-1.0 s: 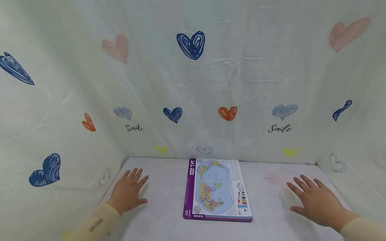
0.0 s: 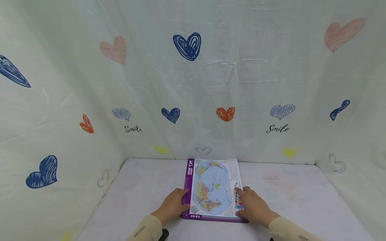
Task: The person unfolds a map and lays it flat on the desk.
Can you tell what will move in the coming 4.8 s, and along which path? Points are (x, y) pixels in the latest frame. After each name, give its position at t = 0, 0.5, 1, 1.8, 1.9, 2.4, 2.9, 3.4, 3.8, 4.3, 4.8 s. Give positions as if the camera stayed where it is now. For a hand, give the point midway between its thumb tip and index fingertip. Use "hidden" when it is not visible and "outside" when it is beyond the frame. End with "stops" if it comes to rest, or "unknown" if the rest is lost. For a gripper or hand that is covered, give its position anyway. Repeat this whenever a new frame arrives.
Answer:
folding world map with purple border: (214, 190) (214, 189) (214, 188) (216, 187) (217, 187) (218, 183) (218, 183) (218, 182) (215, 185) (215, 190) (216, 191)
left hand: (186, 200) (186, 201) (185, 201) (175, 200) (173, 200) (158, 198) (148, 199) (140, 199) (132, 199) (128, 201) (128, 201)
right hand: (236, 204) (237, 202) (238, 200) (249, 196) (251, 195) (265, 193) (273, 193) (281, 191) (287, 193) (294, 201) (293, 204)

